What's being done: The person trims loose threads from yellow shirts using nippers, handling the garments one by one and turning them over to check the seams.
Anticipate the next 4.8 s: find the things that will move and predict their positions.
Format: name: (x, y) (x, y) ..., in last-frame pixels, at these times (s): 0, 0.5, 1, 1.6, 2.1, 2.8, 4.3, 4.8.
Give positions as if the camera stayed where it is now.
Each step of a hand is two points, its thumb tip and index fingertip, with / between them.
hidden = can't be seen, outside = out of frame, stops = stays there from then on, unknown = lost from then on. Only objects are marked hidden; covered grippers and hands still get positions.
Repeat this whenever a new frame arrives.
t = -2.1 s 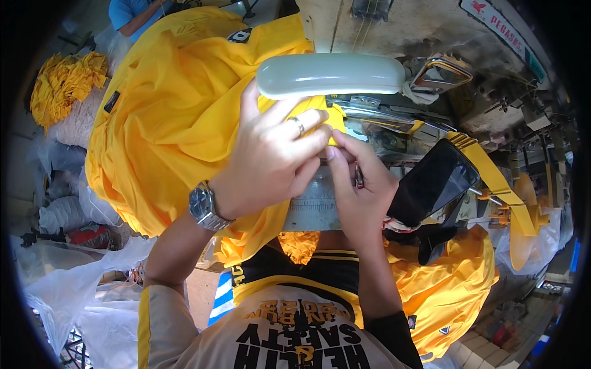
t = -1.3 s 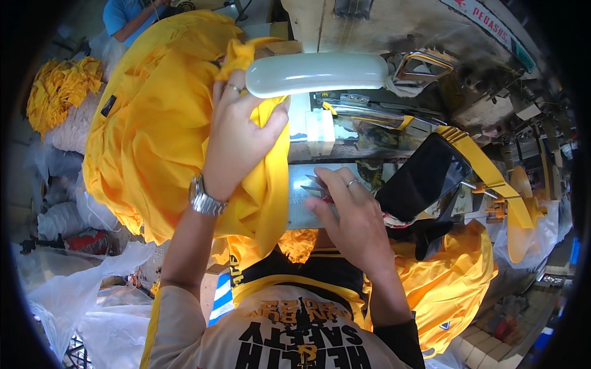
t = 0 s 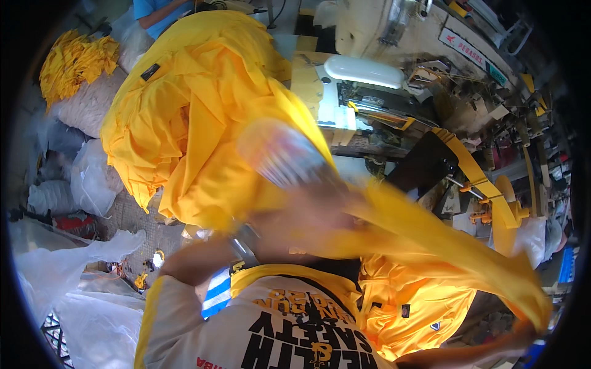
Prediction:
red-handled thread nippers: (290, 173) (275, 146) (257, 113) (331, 249) (370, 166) (378, 165) (373, 177) (369, 177)
yellow Dickies sleeveless shirt: (332, 198) (371, 282) (216, 161) (246, 159) (293, 167) (313, 169) (295, 141) (298, 125)
left hand: (324, 184)/(327, 173) (244, 267)/(246, 257) (214, 243)/(215, 241) (249, 58)/(250, 54) (346, 106)/(345, 99) (325, 120)/(337, 96) (198, 112)/(198, 94) (233, 33)/(236, 18)
right hand: (486, 260)/(491, 250) (313, 144)/(309, 128) (222, 145)/(220, 154) (315, 256)/(325, 251) (345, 161)/(343, 167) (355, 153)/(352, 159) (344, 170)/(348, 175) (338, 172)/(345, 172)

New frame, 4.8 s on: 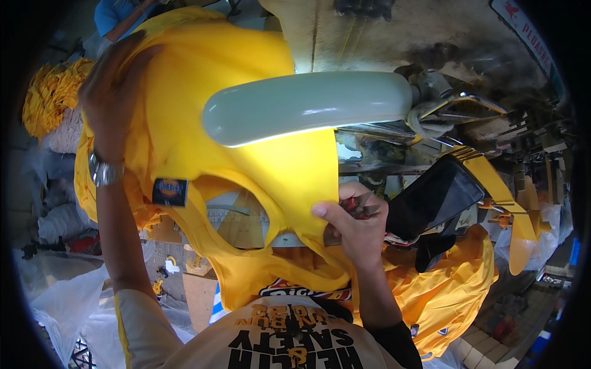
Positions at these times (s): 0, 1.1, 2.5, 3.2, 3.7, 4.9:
red-handled thread nippers: (358, 208) (359, 181) (353, 192) (365, 206) (356, 210) (301, 213)
yellow Dickies sleeveless shirt: (249, 161) (290, 201) (266, 177) (254, 181) (253, 175) (212, 153)
left hand: (149, 55)/(145, 37) (285, 171)/(281, 133) (227, 225)/(213, 212) (141, 210)/(129, 199) (180, 202)/(161, 187) (306, 124)/(305, 103)
right hand: (318, 204)/(327, 203) (327, 164)/(335, 157) (322, 186)/(328, 187) (331, 202)/(333, 201) (324, 197)/(322, 198) (297, 197)/(304, 147)

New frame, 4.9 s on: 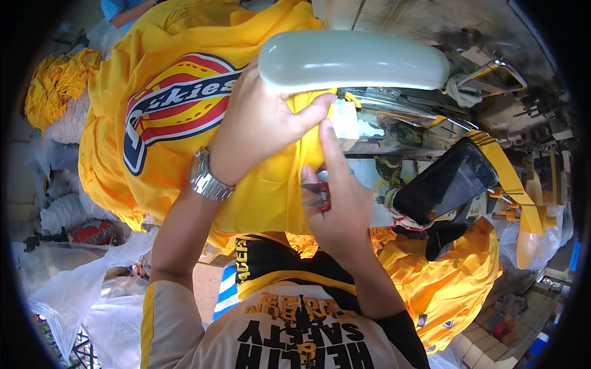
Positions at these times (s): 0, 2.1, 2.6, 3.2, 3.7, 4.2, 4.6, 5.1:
red-handled thread nippers: (319, 193) (152, 153) hidden hidden hidden hidden hidden hidden
yellow Dickies sleeveless shirt: (226, 129) (86, 233) (156, 159) (519, 287) (509, 333) (474, 367) (356, 304) (550, 282)
right hand: (314, 177)/(323, 124) (147, 165)/(130, 125) (442, 245)/(437, 191) unknown

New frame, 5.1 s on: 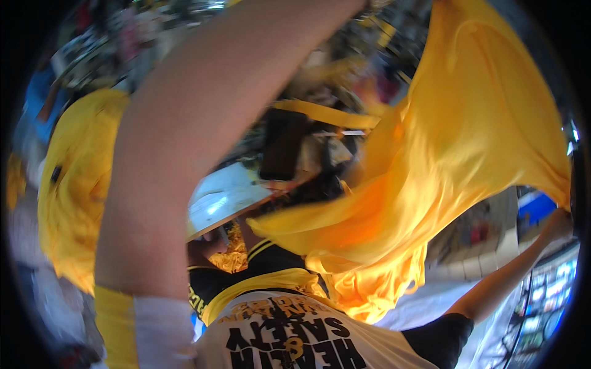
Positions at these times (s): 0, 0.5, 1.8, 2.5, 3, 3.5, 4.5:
red-handled thread nippers: hidden hidden (200, 292) (50, 247) (39, 224) (92, 229) (195, 226)
yellow Dickies sleeveless shirt: (448, 148) (395, 215) (354, 216) stops
yellow Dickies sleeveless shirt: (78, 175) (78, 175) (78, 175) (78, 175) (78, 175) (78, 175) (57, 226)
left hand: outside (338, 190)/(351, 189) unknown
right hand: (546, 194)/(548, 193) (434, 309)/(434, 303) (207, 295)/(189, 293) (54, 239)/(51, 236) (39, 224)/(41, 221) (91, 232)/(87, 231) (194, 236)/(186, 230)

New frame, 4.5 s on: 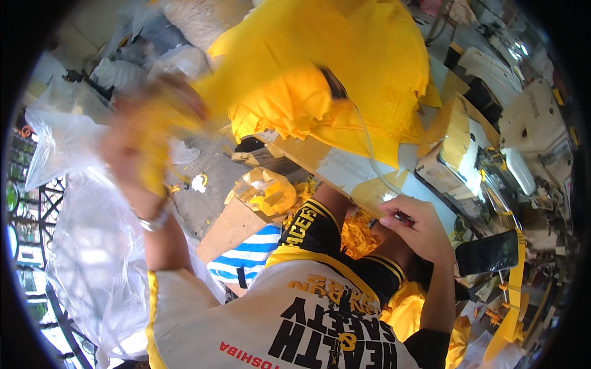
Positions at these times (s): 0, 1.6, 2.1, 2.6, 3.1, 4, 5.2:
red-handled thread nippers: (395, 219) (372, 199) (400, 249) (425, 279) (450, 230) (369, 203) (451, 249)
yellow Dickies sleeveless shirt: (295, 55) (311, 50) (322, 36) (361, 96) (363, 86) (368, 84) (370, 107)
left hand: (161, 120)/(163, 92) (386, 102)/(392, 94) (380, 92)/(380, 86) (430, 246)/(437, 245) (454, 213)/(459, 213) (460, 207)/(471, 196) (435, 214)/(438, 207)
right hand: (385, 222)/(384, 209) (358, 204)/(369, 179) (386, 253)/(393, 236) (413, 277)/(419, 265) (442, 221)/(440, 217) (382, 208)/(391, 190) (443, 239)/(442, 238)

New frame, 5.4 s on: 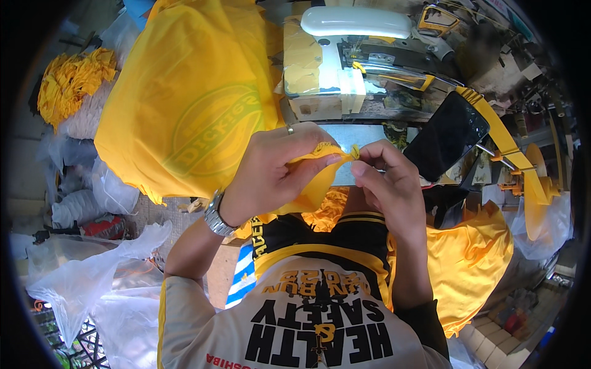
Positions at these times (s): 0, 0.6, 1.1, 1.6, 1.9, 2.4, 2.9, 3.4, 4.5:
red-handled thread nippers: (379, 170) (360, 162) (367, 156) (333, 174) (289, 172) (314, 183) (396, 215) (406, 204) (374, 135)
yellow Dickies sleeveless shirt: (203, 111) (194, 110) (192, 116) (181, 142) (192, 144) (200, 127) (222, 107) (236, 104) (237, 91)
left hand: (329, 160)/(329, 149) (308, 146)/(296, 121) (298, 137)/(299, 123) (269, 91)/(271, 87) (235, 21)/(234, 22) (280, 39)/(282, 36) (339, 110)/(350, 81) (328, 96)/(346, 68) (273, 86)/(268, 84)
right hand: (354, 167)/(357, 164) (322, 162)/(329, 162) (334, 153)/(331, 159) (301, 166)/(306, 160) (264, 168)/(269, 160) (289, 187)/(289, 191) (373, 219)/(370, 221) (382, 204)/(372, 204) (347, 132)/(346, 130)

